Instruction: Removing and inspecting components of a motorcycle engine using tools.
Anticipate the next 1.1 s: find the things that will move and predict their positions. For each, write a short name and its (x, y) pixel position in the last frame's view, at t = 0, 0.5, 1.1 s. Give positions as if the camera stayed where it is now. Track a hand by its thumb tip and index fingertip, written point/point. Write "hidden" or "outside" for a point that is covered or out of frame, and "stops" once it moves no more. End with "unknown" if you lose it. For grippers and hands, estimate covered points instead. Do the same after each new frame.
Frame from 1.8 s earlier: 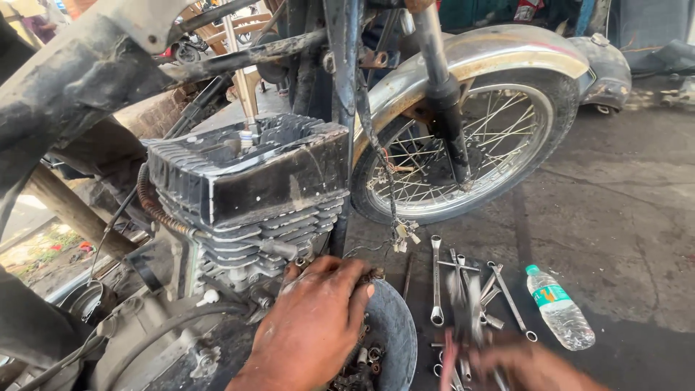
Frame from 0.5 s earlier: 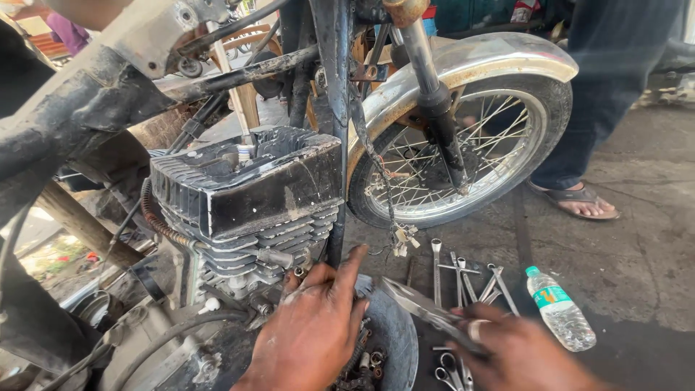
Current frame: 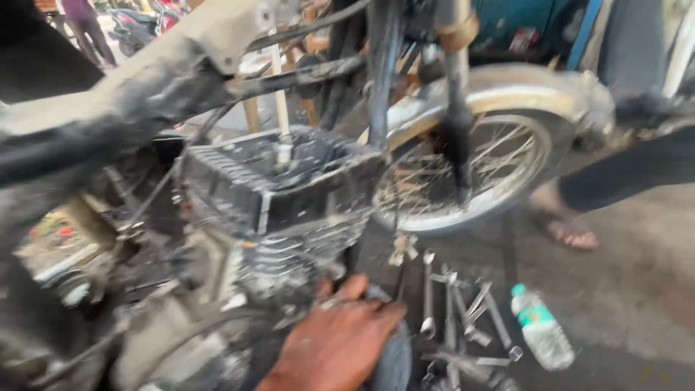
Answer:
metal combination pliers with a red grip: (469, 367) (480, 384) (466, 389)
left hand: (372, 333)/(392, 308) (384, 354)/(387, 337) (381, 340)/(383, 324)
right hand: outside/(532, 385) outside/(501, 386) (489, 390)/(482, 383)

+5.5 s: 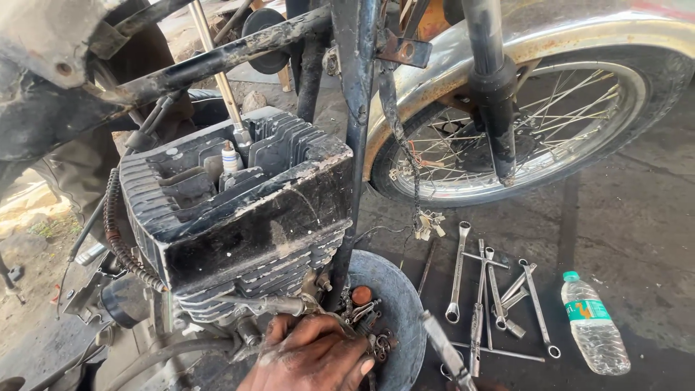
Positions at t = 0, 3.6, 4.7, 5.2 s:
metal combination pliers with a red grip: (448, 353) (430, 350) hidden (453, 382)
left hand: (366, 366)/(361, 347) outside/(367, 327) outside outside/(371, 390)
right hand: (416, 388)/(407, 368) (473, 360)/(491, 353) unknown

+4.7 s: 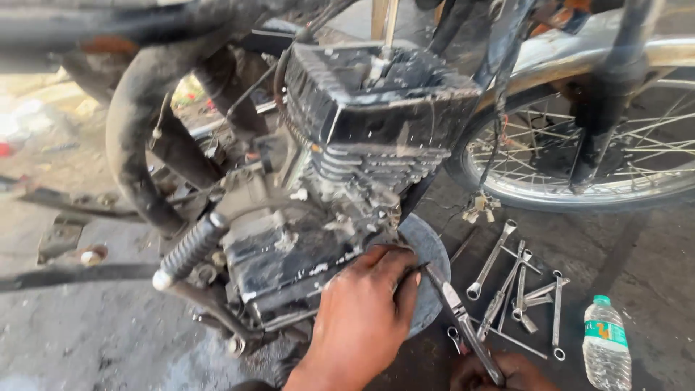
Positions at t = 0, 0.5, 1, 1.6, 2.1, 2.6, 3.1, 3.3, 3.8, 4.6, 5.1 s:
metal combination pliers with a red grip: hidden (462, 306) (468, 296) (467, 296) (462, 294) (457, 304) (447, 309) (444, 305) (453, 299) (437, 299) (456, 296)
left hand: (415, 277)/(410, 255) (421, 279)/(411, 263) (424, 275)/(424, 260) (421, 279)/(413, 267) (418, 266)/(412, 256) (416, 263)/(412, 261) (421, 265)/(415, 261) (423, 260)/(416, 256) (413, 252)/(418, 263) (412, 259)/(407, 250) (400, 253)/(410, 252)

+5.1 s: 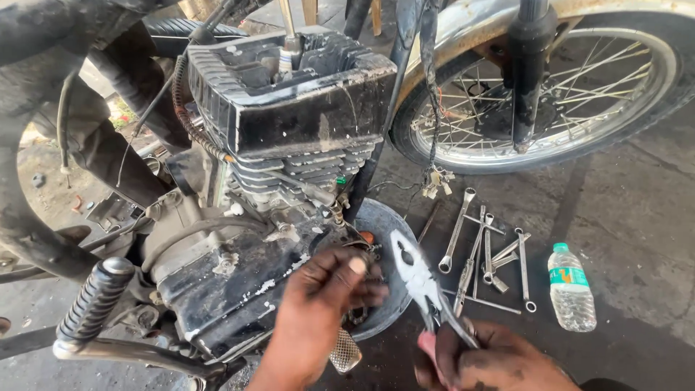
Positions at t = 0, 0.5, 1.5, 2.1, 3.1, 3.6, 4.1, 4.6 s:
metal combination pliers with a red grip: (426, 289) (421, 291) (414, 290) (415, 288) (415, 292) (406, 284) (404, 284) (413, 288)
left hand: (355, 263)/(367, 258) (355, 257)/(367, 250) (354, 255)/(363, 260) (369, 268)/(360, 253) (362, 259)/(369, 262) (356, 251)/(364, 257) (352, 248)/(362, 257) (368, 257)/(364, 244)
right hand: (450, 360)/(459, 372) (450, 343)/(431, 301) (444, 351)/(443, 350) (461, 363)/(454, 362) (438, 365)/(420, 361) (429, 344)/(414, 317) (427, 339)/(411, 300) (431, 352)/(410, 335)

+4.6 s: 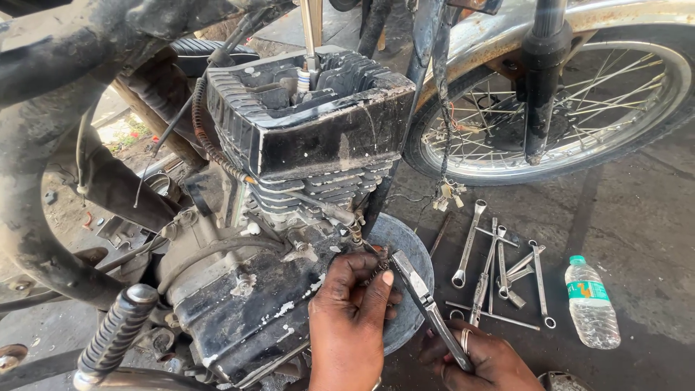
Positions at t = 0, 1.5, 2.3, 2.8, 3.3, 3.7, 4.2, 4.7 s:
metal combination pliers with a red grip: (429, 304) (436, 279) (435, 298) (434, 309) (418, 317) (422, 315) (406, 309) (410, 305)
left hand: (387, 274)/(382, 260) (390, 283)/(380, 269) (383, 308)/(381, 289) (378, 288)/(373, 274) (374, 281)/(376, 270) (373, 271)/(373, 278) (352, 255)/(379, 263) (358, 263)/(377, 275)
right hand: (449, 371)/(428, 353) (463, 323)/(462, 296) unknown

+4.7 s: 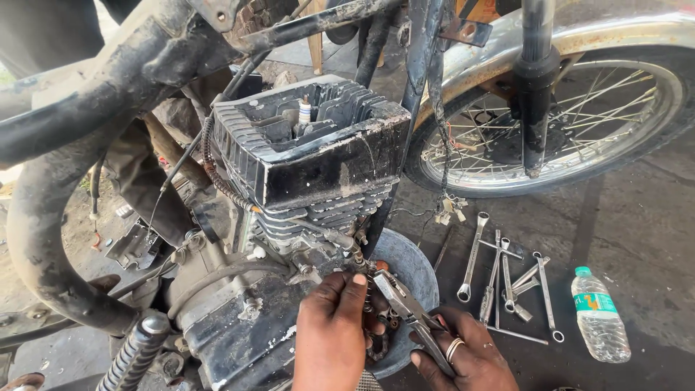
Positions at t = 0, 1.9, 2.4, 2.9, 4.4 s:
metal combination pliers with a red grip: (410, 315) hidden hidden (473, 351) (461, 338)
left hand: (358, 277)/(377, 288) (369, 330)/(386, 301) (315, 308)/(321, 286) (407, 326)/(402, 307) (413, 327)/(402, 309)

